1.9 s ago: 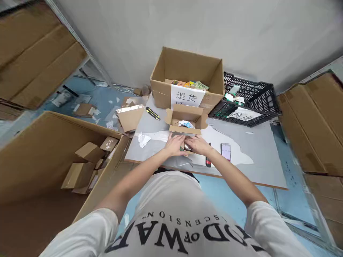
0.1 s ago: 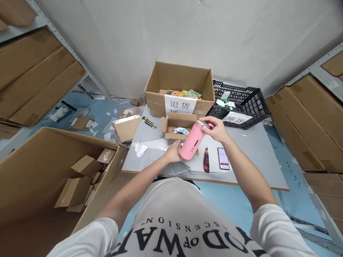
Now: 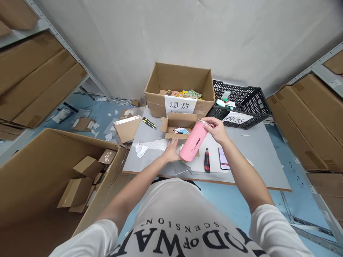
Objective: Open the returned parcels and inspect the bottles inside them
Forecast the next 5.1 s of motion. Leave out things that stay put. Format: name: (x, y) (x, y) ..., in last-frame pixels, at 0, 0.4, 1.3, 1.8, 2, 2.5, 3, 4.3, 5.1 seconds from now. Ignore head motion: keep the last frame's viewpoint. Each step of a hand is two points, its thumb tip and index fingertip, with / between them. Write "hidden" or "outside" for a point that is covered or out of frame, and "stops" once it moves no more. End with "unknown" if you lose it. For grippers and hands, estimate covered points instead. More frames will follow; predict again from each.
pink bottle: (193, 141) (196, 145) (194, 146) (195, 143) (194, 143) (198, 143) (197, 140) (195, 147) (189, 149)
left hand: (185, 157)/(179, 136) (190, 163)/(189, 147) (185, 159)/(195, 153) (194, 167)/(185, 151) (194, 164)/(186, 152) (183, 159)/(190, 153) (181, 154)/(191, 158) (184, 153)/(185, 146) (182, 153)/(183, 146)
right hand: (203, 126)/(202, 121) (204, 127)/(202, 125) (208, 129)/(199, 123) (204, 129)/(204, 125) (204, 129)/(204, 126) (218, 131)/(208, 120) (212, 128)/(209, 122) (200, 153)/(204, 140) (192, 157)/(194, 146)

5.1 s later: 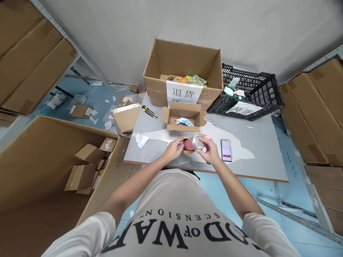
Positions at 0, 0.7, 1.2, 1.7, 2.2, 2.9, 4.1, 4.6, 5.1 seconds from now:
green and white product box: (187, 151) (186, 150) (186, 149) (191, 148) (190, 147) (188, 146) (189, 145) (227, 121) (284, 77)
left hand: (185, 146)/(186, 139) (184, 145)/(183, 144) (184, 145)/(183, 142) (184, 147)/(183, 139) (188, 159)/(190, 147) (187, 148)/(185, 139) (176, 141)/(179, 136) (175, 136)/(177, 128) (188, 132)/(187, 120)
right hand: (195, 151)/(198, 140) (188, 152)/(188, 145) (189, 152)/(188, 144) (195, 154)/(201, 139) (193, 155)/(199, 141) (189, 154)/(187, 144) (190, 151)/(189, 145) (240, 124)/(244, 114) (299, 68)/(299, 73)

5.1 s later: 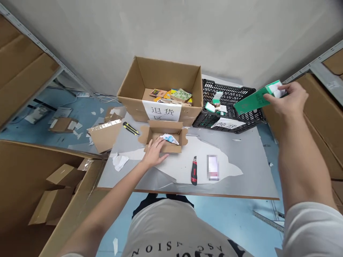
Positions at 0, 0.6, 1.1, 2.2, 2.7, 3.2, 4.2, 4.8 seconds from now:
green and white product box: (258, 99) (235, 109) (235, 111) (237, 114) (237, 114) (237, 114) hidden hidden
opened small cardboard parcel: (164, 138) (162, 138) (161, 138) (162, 138) (165, 138) (139, 135) (84, 128) (84, 128)
crumpled white paper: (120, 161) (120, 161) (120, 161) (120, 161) (120, 161) (120, 161) (119, 166) (31, 100)
left hand: (167, 154)/(167, 141) (185, 143)/(184, 134) (188, 143)/(187, 133) (168, 142)/(161, 133) (151, 146)/(150, 144) (97, 149)/(102, 147) outside/(25, 156) outside/(7, 224)
right hand: (271, 91)/(273, 95) (234, 108)/(241, 106) (236, 109)/(243, 108) (206, 129)/(210, 121) (176, 148)/(175, 146) unknown

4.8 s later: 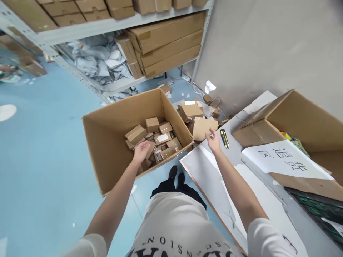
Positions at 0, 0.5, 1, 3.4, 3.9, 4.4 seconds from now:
taped cardboard parcel with white label: hidden (164, 153) (164, 153) hidden hidden (152, 145)
left hand: (151, 145)/(148, 143) (111, 167)/(110, 161) (99, 164)/(99, 160) unknown
right hand: (205, 134)/(210, 127) (181, 136)/(181, 127) (160, 133)/(165, 126) unknown

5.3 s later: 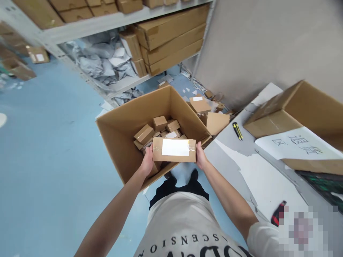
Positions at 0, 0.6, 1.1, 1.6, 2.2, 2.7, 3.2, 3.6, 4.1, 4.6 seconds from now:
taped cardboard parcel with white label: (175, 150) (256, 176) (275, 188) (265, 185) (264, 183) (263, 183) (267, 187) (266, 184) (262, 183) (258, 184)
left hand: (146, 146)/(157, 140) (241, 160)/(239, 158) (266, 168)/(263, 167) unknown
right hand: (198, 141)/(188, 141) (283, 185)/(266, 176) (301, 202)/(282, 189) (298, 202)/(278, 189) (291, 203)/(276, 193) (269, 203)/(269, 196) (285, 202)/(275, 199) (281, 200)/(272, 197) (278, 200)/(271, 197) (263, 208)/(267, 201)

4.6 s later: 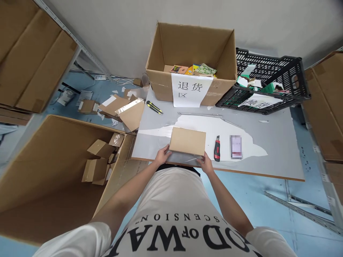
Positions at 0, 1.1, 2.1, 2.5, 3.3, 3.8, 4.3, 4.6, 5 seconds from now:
left hand: (173, 153)/(170, 144) (175, 142)/(174, 138) (171, 149)/(171, 142) (173, 147)/(174, 143) stops
right hand: (198, 159)/(202, 149) (204, 146)/(204, 143) (202, 154)/(205, 146) (203, 150)/(202, 146) (203, 144)/(203, 147) (203, 144)/(203, 146) (201, 157)/(203, 150) (197, 157)/(203, 151) (197, 157)/(204, 151)

